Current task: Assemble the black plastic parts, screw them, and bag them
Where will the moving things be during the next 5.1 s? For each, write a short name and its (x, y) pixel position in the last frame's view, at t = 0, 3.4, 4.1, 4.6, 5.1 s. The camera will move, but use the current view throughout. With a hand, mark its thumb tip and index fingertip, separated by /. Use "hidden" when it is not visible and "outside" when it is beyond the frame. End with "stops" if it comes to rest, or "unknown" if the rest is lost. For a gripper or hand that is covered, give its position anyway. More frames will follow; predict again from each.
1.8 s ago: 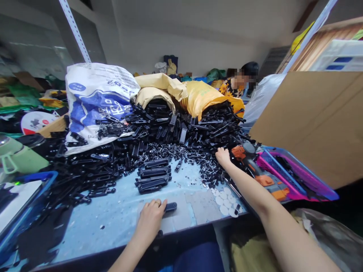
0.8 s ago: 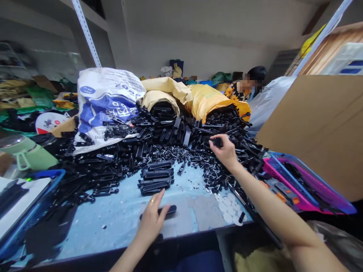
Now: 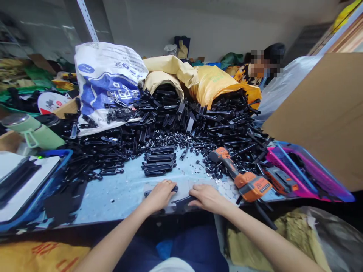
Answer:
flat black plastic bar with hinged arm: (164, 190) (153, 195) (166, 196) stops
long black plastic arm: (186, 201) hidden (191, 195) stops
left hand: (175, 192)/(178, 185) (179, 197)/(178, 191) (156, 191)/(162, 179) (156, 182)/(161, 178) (195, 164)/(199, 163)

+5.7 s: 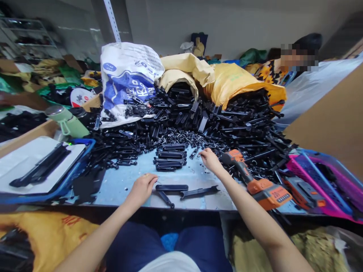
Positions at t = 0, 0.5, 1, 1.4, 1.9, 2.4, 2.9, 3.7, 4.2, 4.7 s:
flat black plastic bar with hinged arm: (171, 188) (171, 189) (177, 188) (182, 234) (171, 184) (169, 176) stops
long black plastic arm: (199, 192) (199, 192) (194, 194) (190, 237) (175, 187) (169, 171) (169, 171) hidden hidden hidden
flat black plastic bar: hidden hidden hidden hidden hidden (202, 121) (192, 148) (184, 177) (181, 180) (182, 193)
short black plastic link: hidden hidden hidden hidden hidden hidden (148, 125) (173, 184) (174, 184) (169, 194)
left hand: (156, 177)/(159, 178) (158, 188)/(162, 184) (178, 193)/(178, 184) (168, 226)/(182, 229) (173, 188)/(177, 181) (157, 147)/(155, 143) (150, 127)/(148, 123) (176, 184)/(178, 172) (174, 183)/(175, 170) (172, 194)/(170, 180)
right hand: (202, 157)/(198, 156) (189, 184)/(187, 186) (191, 193)/(194, 186) (196, 214)/(188, 215) (201, 153)/(200, 151) (198, 126)/(203, 122) (194, 152)/(192, 141) (185, 182)/(181, 170) (183, 187)/(181, 171) (205, 161)/(203, 154)

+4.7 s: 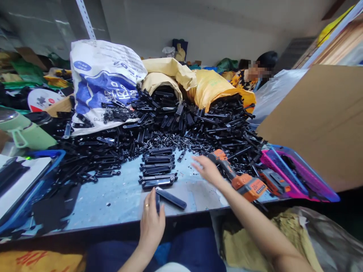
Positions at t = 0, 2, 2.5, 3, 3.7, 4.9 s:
flat black plastic bar: (171, 199) hidden hidden (165, 195) (154, 201) (174, 198)
long black plastic arm: hidden hidden hidden (187, 202) (177, 205) (184, 206)
left hand: (162, 202)/(159, 188) (161, 215)/(161, 214) (166, 206)/(161, 200) (164, 205)/(163, 199) (172, 212)/(169, 193) (197, 169)/(200, 170)

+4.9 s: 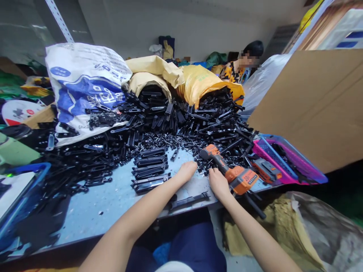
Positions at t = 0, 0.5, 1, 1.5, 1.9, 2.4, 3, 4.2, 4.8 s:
orange cordless screwdriver: (228, 170) (228, 170) (228, 170) (228, 170) (228, 170) (228, 170) (228, 170) (195, 147) (142, 141)
flat black plastic bar: (170, 199) (170, 199) (161, 197) (161, 198) (160, 198) (168, 197) (156, 201) (149, 207) (149, 207)
long black plastic arm: (189, 200) (189, 200) (189, 200) (189, 200) (189, 200) (186, 200) (164, 203) hidden hidden
left hand: (191, 167)/(194, 167) (200, 166)/(203, 167) (146, 182)/(145, 175) (145, 200)/(147, 190) (143, 202)/(150, 193) (168, 205)/(165, 199) (164, 217)/(161, 194) (166, 162)/(156, 156) (168, 164)/(156, 156)
right hand: (212, 174)/(211, 173) (211, 172)/(208, 169) (180, 195)/(175, 197) (177, 196)/(174, 196) (176, 202)/(171, 199) (180, 206)/(189, 201) (185, 173)/(188, 163) (185, 143)/(188, 141) (148, 149)/(152, 147)

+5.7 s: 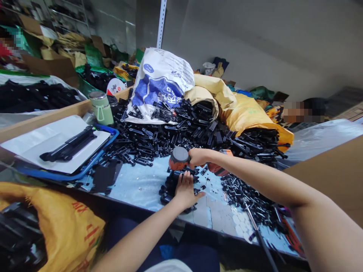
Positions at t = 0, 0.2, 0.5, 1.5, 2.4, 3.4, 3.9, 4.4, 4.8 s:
orange cordless screwdriver: (196, 160) (196, 165) (198, 173) (221, 166) (224, 167) (229, 190) (229, 203) (273, 213) (277, 208)
left hand: (205, 191)/(192, 174) (203, 199)/(191, 178) (204, 198)/(193, 180) (198, 185)/(188, 169) unknown
right hand: (192, 169)/(192, 167) (192, 174)/(190, 171) (194, 184)/(192, 181) (207, 172)/(207, 170) (214, 172)/(214, 171) (221, 200)/(217, 195) (222, 212)/(219, 207) (255, 199)/(253, 197) (259, 193)/(262, 191)

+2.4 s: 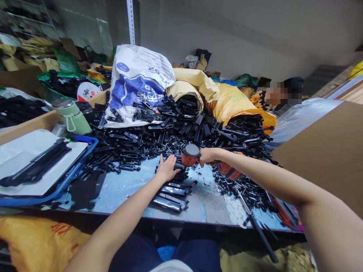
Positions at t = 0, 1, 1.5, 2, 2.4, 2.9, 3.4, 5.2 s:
orange cordless screwdriver: (209, 160) (215, 182) (214, 196) (260, 196) (264, 190) (270, 198) (270, 198) hidden
frayed yellow woven sack: (43, 244) (43, 244) (43, 244) (43, 244) (43, 244) (43, 244) (43, 244) outside
right hand: (202, 166)/(201, 165) (209, 193)/(206, 189) (210, 205)/(208, 200) (243, 185)/(242, 183) (248, 178)/(250, 176) (187, 162)/(183, 158) (173, 178)/(171, 162) outside/(59, 255)

